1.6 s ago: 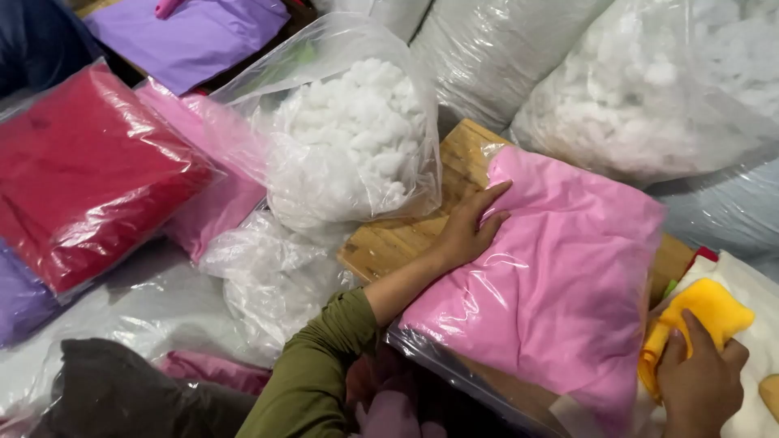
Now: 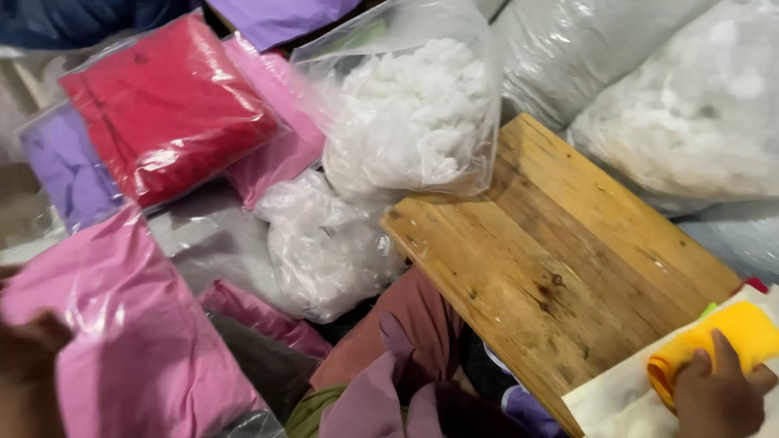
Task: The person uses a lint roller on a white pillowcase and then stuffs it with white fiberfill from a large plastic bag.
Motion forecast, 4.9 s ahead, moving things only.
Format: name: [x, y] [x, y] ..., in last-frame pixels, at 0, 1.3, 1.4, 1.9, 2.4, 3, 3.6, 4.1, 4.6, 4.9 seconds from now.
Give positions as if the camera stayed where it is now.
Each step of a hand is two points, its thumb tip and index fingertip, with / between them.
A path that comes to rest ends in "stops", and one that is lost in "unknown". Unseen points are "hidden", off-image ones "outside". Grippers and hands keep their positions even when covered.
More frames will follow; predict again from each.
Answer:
folded yellow cloth: [712, 348] outside outside outside outside outside outside outside stops
white pillowcase: [645, 389] [645, 389] [747, 410] [748, 400] [564, 264] [549, 277] [562, 272] [570, 263] [565, 256] [565, 256]
lint roller with orange handle: outside outside outside hidden hidden hidden hidden hidden [774, 357] [588, 251]
left hand: [113, 307]/[70, 230] [709, 420]/[738, 370] [708, 425]/[734, 378] [693, 347]/[754, 323] [486, 241]/[509, 212] [558, 309]/[578, 270] [544, 221]/[550, 186] [516, 156]/[511, 141] [526, 167]/[523, 151] [523, 172]/[519, 141]
right hand: [704, 352]/[721, 334] outside outside outside outside [629, 370]/[640, 338] unknown

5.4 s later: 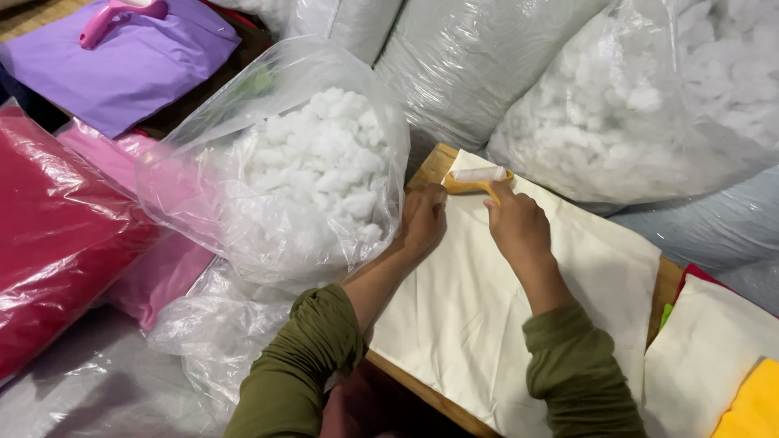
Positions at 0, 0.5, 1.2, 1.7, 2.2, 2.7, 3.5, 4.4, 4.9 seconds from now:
lint roller with orange handle: [481, 183] [555, 344] [480, 183] [569, 388] [465, 235] [570, 403] [564, 305] [585, 252] [642, 362]
left hand: [446, 205]/[442, 198] [445, 204]/[447, 198] [436, 199]/[441, 207] [441, 209]/[430, 200] [437, 210]/[436, 200] [490, 254]/[489, 211] [486, 262]/[489, 225] [470, 244]/[465, 205] [472, 252]/[463, 207]
right hand: [488, 204]/[493, 188] [585, 389]/[574, 353] [490, 203]/[491, 194] [606, 433]/[591, 390] [476, 256]/[473, 242] outside/[601, 416] [581, 342]/[579, 304] [600, 273]/[601, 257] [668, 389]/[669, 360]

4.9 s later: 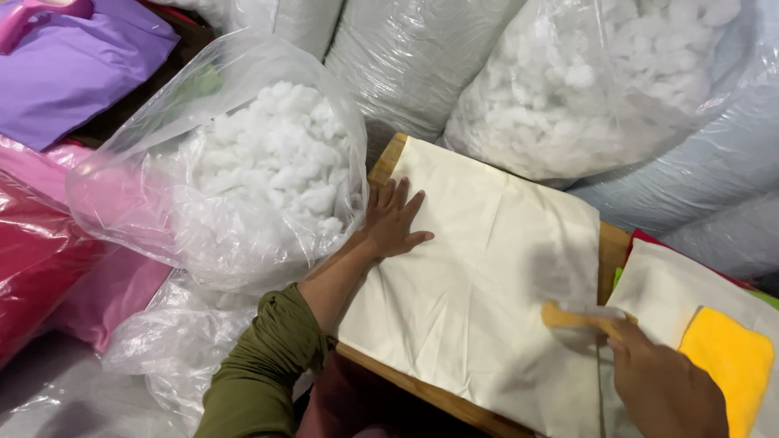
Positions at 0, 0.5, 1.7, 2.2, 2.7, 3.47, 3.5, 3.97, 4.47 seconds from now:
white pillowcase: [480, 280] [480, 280] [480, 280] [480, 280] [480, 280] [480, 280] [480, 280] [481, 293] [580, 86]
lint roller with orange handle: [592, 320] [580, 233] [527, 288] [472, 242] [479, 272] [706, 304] [711, 328] stops
left hand: [433, 235]/[421, 192] [431, 234]/[419, 191] [398, 191]/[395, 200] [393, 191]/[398, 191] [388, 181]/[378, 195] [401, 188]/[416, 177] [403, 189]/[418, 176] [415, 195]/[436, 168] [424, 98]/[385, 10]
right hand: [615, 342]/[616, 316] [592, 250]/[596, 236] [552, 320]/[547, 290] [488, 256]/[488, 258] [503, 309]/[498, 278] [646, 307]/[654, 294] [629, 290]/[634, 273] [602, 239]/[588, 204] [708, 356]/[710, 361]

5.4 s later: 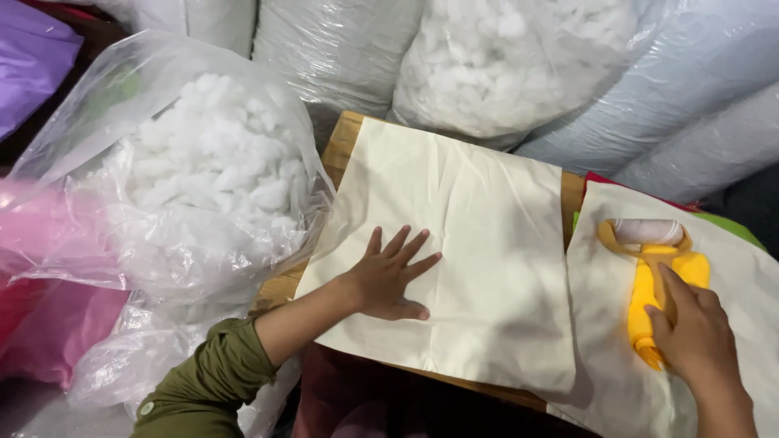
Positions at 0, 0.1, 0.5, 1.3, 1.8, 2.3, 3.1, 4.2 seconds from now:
lint roller with orange handle: [649, 251] [652, 252] [624, 225] [440, 152] [533, 208] [382, 163] [450, 248] [439, 283]
left hand: [432, 310]/[436, 249] [423, 269]/[421, 220] [354, 173]/[350, 160] [358, 174]/[358, 161] [350, 173]/[345, 176] [343, 173]/[346, 169] [350, 184]/[350, 189] [347, 182]/[353, 187]
right hand: [653, 309]/[670, 266] [662, 310]/[691, 260] [658, 254]/[654, 230] [460, 147]/[458, 136] [561, 198]/[557, 191] [406, 165]/[402, 149] [471, 249]/[468, 241] [470, 295]/[459, 277]

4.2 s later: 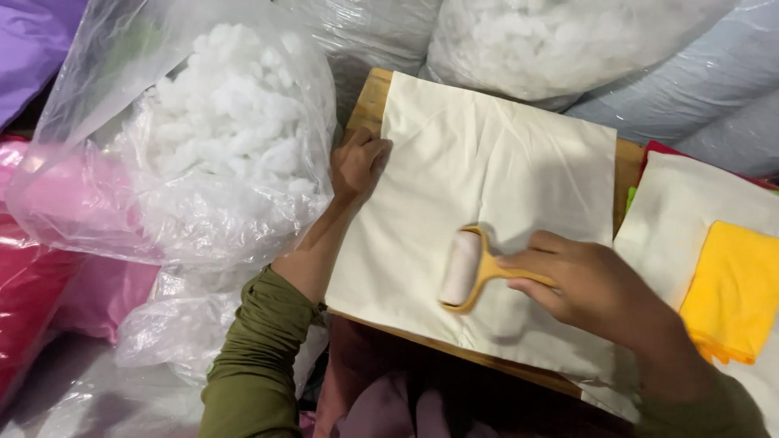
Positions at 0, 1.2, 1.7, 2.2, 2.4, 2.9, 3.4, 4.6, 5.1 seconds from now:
lint roller with orange handle: [477, 269] [486, 152] [511, 196] [505, 219] [440, 126] [504, 224] [560, 149] outside outside
left hand: [377, 151]/[384, 157] [420, 178]/[411, 143] [417, 179]/[409, 141] [402, 159]/[391, 142] [402, 160]/[390, 137] [414, 165]/[401, 136] [434, 201]/[434, 154] [473, 368]/[484, 323] [515, 237]/[513, 237]
right hand: [511, 285]/[498, 263] [512, 146]/[522, 158] [534, 209]/[539, 193] [531, 229]/[540, 224] [455, 119]/[469, 131] [536, 241]/[533, 233] [586, 156]/[594, 161] [771, 322]/outside [519, 273]/[526, 247]

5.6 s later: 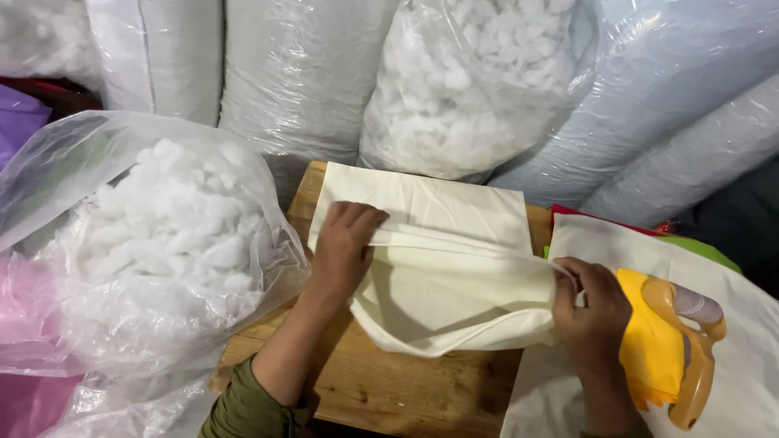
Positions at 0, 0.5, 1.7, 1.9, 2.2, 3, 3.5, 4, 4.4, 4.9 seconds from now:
white pillowcase: [438, 265] [445, 246] [432, 256] [437, 252] [460, 260] [467, 266] [448, 269] [467, 278] [462, 262] [444, 271]
left hand: [362, 237]/[380, 217] [388, 237]/[399, 236] [317, 201]/[366, 197] [341, 240]/[365, 204] [349, 209]/[368, 203] [378, 246]/[379, 249] [354, 212]/[366, 211] [361, 229]/[385, 222] [364, 227]/[383, 221] [347, 210]/[357, 199]
right hand: [567, 276]/[558, 265] [581, 264]/[574, 254] [516, 315]/[516, 288] [550, 270]/[531, 260] [585, 262]/[551, 242] [582, 259]/[579, 241] [536, 305]/[536, 286] [589, 266]/[568, 250] [580, 268]/[577, 240] [541, 288]/[545, 270]

